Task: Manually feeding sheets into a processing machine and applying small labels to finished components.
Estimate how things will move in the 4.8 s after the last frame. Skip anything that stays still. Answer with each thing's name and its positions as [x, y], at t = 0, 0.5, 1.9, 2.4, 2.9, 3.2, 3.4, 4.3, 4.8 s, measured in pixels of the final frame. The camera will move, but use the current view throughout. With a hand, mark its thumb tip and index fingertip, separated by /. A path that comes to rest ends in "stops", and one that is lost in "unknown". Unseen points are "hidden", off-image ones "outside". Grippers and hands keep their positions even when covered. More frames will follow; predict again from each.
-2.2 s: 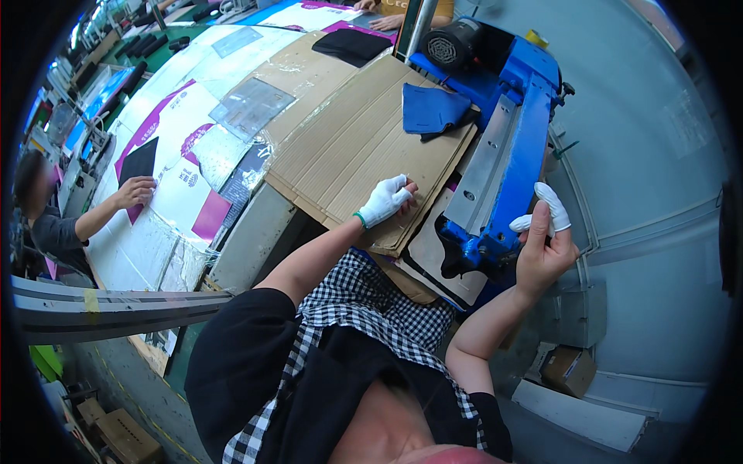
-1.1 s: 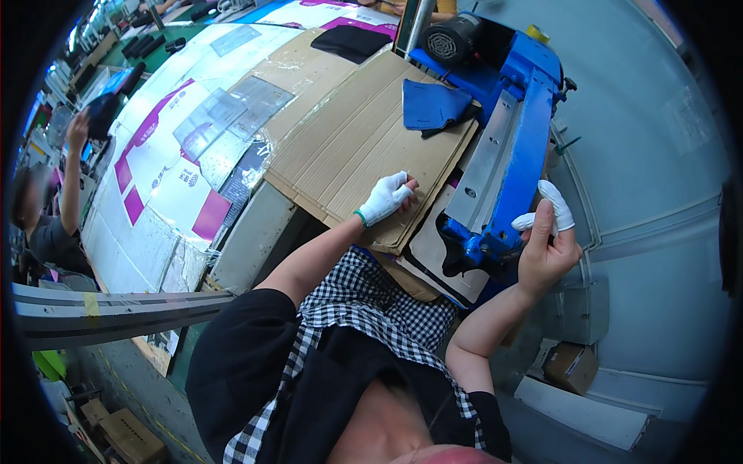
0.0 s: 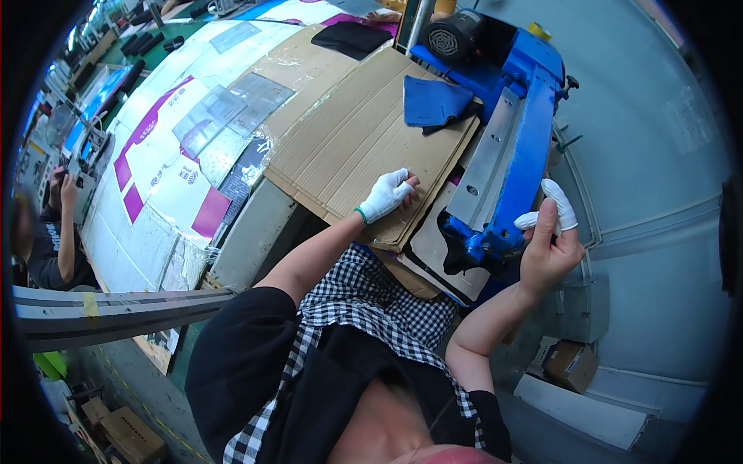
grey-black slotted sheet: hidden [327, 155] [607, 189] [547, 197] [472, 136] [434, 100] [478, 68] [541, 188] [468, 129]
left hand: [415, 179]/[418, 187] [404, 171]/[407, 177] [588, 125]/[583, 132] [512, 105]/[496, 117] [459, 92]/[446, 101] [407, 47]/[401, 55] [424, 4]/[423, 22] [491, 99]/[481, 120] [455, 93]/[447, 106]
right hand: [545, 203]/[550, 190] [552, 204]/[552, 190] [646, 247]/[641, 222] [585, 224]/[573, 207] [571, 204]/[560, 195] [585, 213]/[571, 200] [602, 210]/[586, 196] [574, 216]/[561, 195] [608, 214]/[580, 182]

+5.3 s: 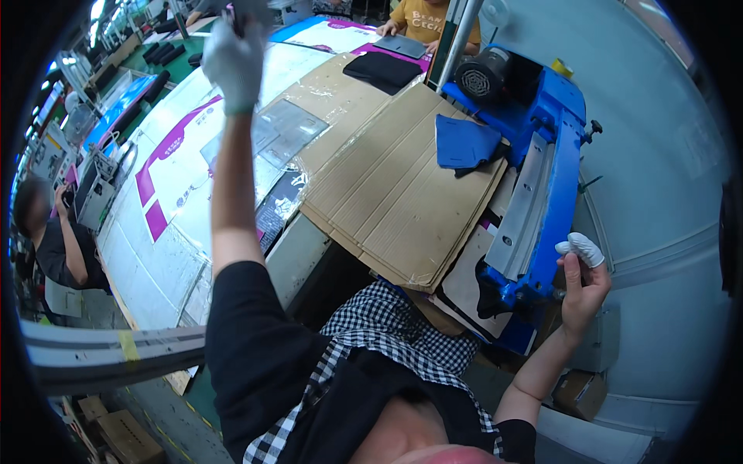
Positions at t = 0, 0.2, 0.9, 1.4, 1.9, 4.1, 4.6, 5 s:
grey-black slotted sheet: [246, 16] [253, 27] [279, 66] [279, 66] [279, 66] hidden hidden hidden
left hand: [252, 18]/[242, 24] [286, 16]/[274, 20] [472, 238]/[463, 242] [463, 217]/[465, 232] [461, 213]/[465, 229] stops
right hand: [569, 254]/[575, 233] [573, 259]/[581, 240] [577, 257]/[588, 239] [581, 257]/[588, 239] [585, 259]/[588, 242] unknown

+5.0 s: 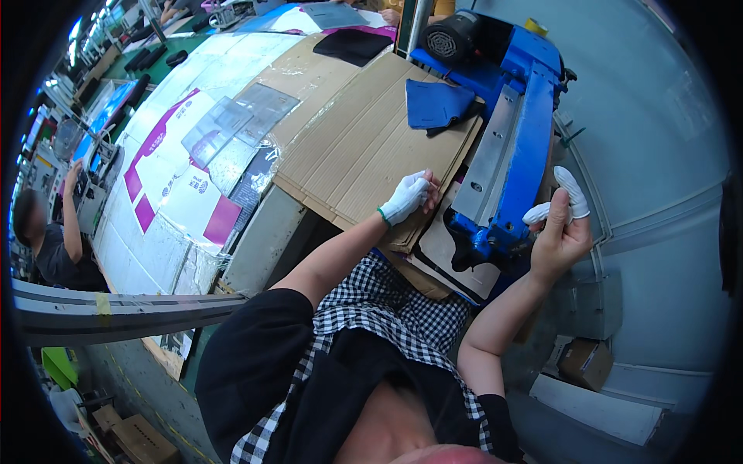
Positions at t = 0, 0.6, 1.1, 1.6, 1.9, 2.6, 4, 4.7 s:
grey-black slotted sheet: [333, 15] [333, 15] [350, 90] [500, 83] [614, 195] [540, 174] [574, 192] [466, 120]
left hand: [430, 169]/[439, 186] [339, 101]/[337, 102] [314, 66]/[313, 69] [414, 27]/[417, 24] [583, 117]/[580, 121] [478, 101]/[477, 115] [498, 71]/[506, 98] [460, 92]/[455, 99]
right hand: [560, 194]/[559, 179] [564, 198]/[565, 181] [568, 208]/[570, 186] [615, 193]/[598, 176] [647, 244]/[638, 220] [578, 202]/[556, 188] [618, 222]/[606, 205] [596, 201]/[577, 166]

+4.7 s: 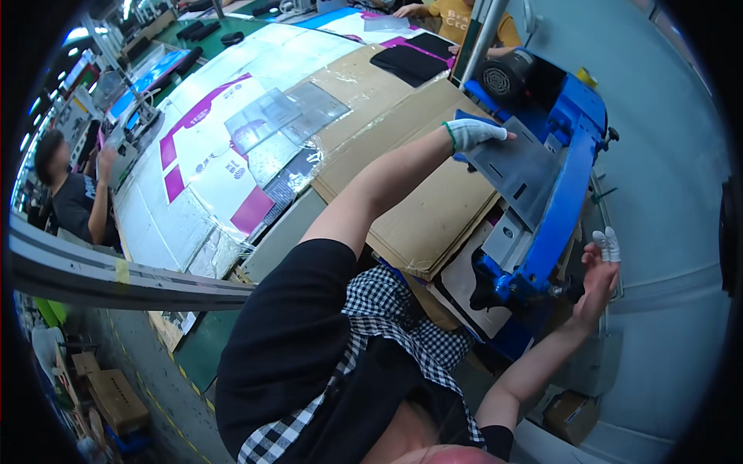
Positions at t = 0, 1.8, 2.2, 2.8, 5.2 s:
grey-black slotted sheet: [517, 169] [190, 129] stops
left hand: [512, 137]/[505, 142] [474, 218]/[469, 223] stops
right hand: [616, 268]/[606, 231] [576, 261]/[578, 244] stops

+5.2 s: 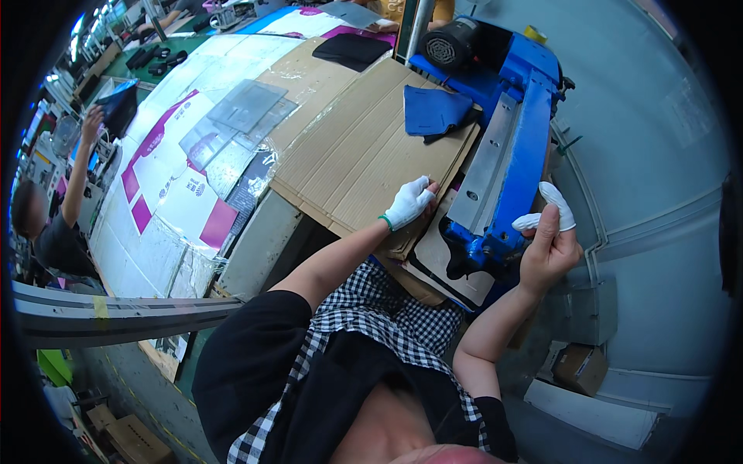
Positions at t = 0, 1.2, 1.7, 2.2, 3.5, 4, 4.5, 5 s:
grey-black slotted sheet: [352, 14] [352, 14] [357, 101] [576, 162] [469, 136] [568, 147] [566, 202] [490, 150]
right hand: [548, 208]/[547, 195] [567, 221]/[571, 200] [550, 215]/[557, 189] [625, 228]/[611, 205] [572, 207]/[559, 201] [621, 199]/[604, 179] [607, 230]/[595, 210] [578, 212]/[549, 195]

